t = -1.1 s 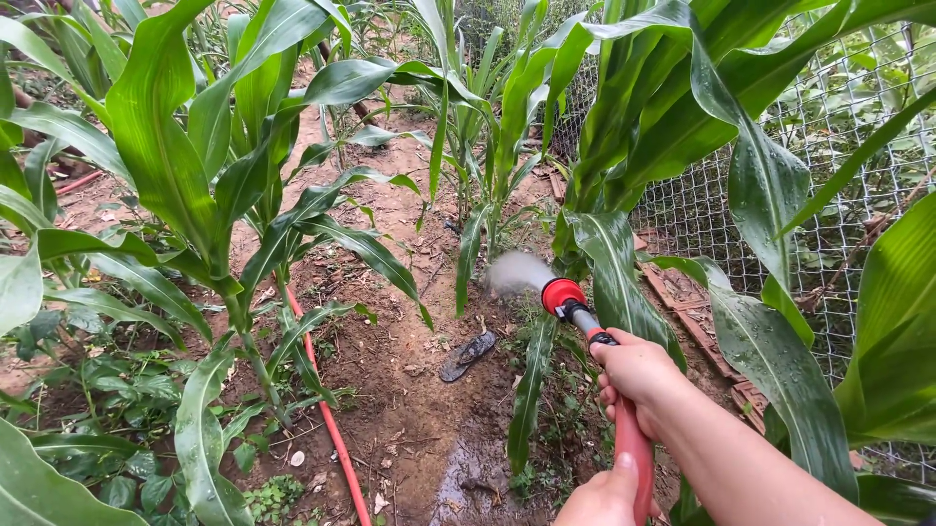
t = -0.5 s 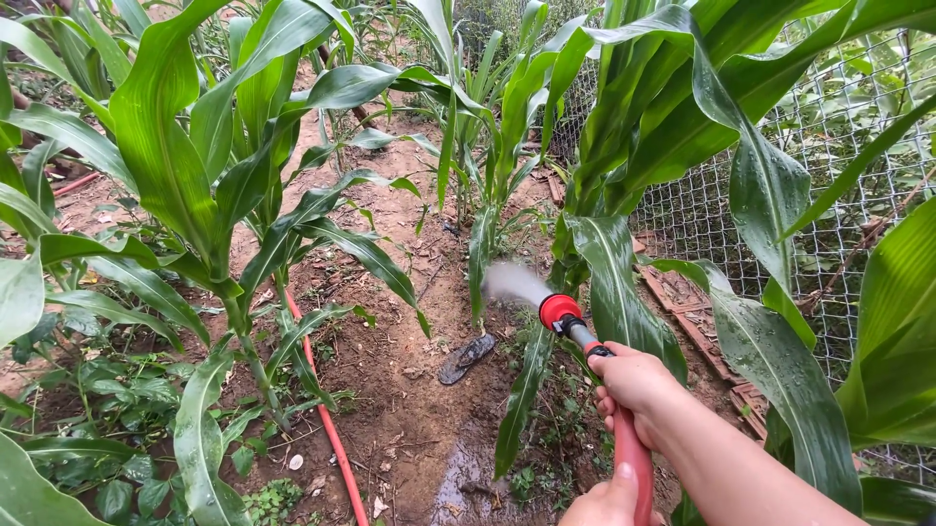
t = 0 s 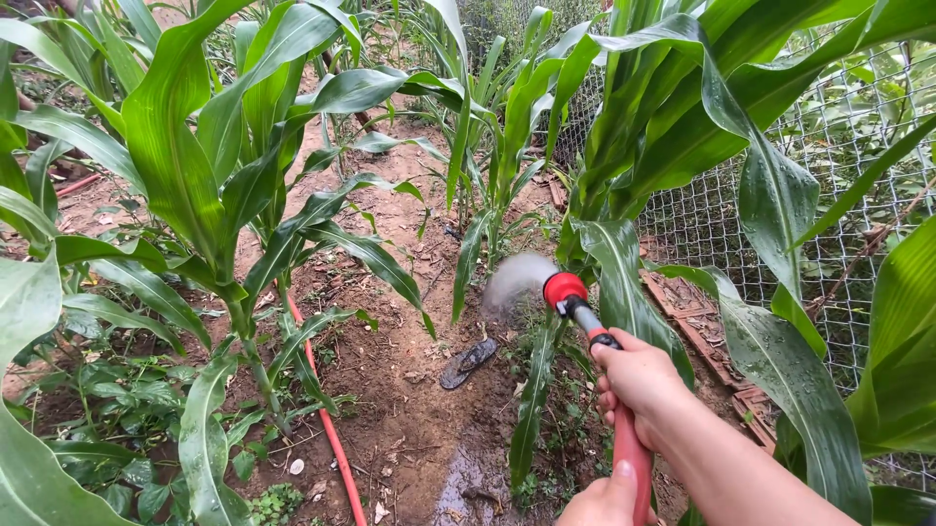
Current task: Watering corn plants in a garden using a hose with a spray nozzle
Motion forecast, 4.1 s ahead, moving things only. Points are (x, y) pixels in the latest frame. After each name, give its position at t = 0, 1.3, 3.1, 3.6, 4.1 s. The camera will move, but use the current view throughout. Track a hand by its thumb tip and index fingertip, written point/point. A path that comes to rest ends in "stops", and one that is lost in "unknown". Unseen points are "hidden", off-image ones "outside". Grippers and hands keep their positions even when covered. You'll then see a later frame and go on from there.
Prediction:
red hose spray nozzle: (604, 343) (635, 271) (614, 344) (609, 374) (613, 316)
left hand: (622, 454)/(655, 517) (649, 405)/(676, 471) unknown
right hand: (598, 354)/(611, 329) (629, 282)/(625, 244) (608, 353)/(620, 328) (605, 381)/(606, 359) (602, 328)/(596, 299)

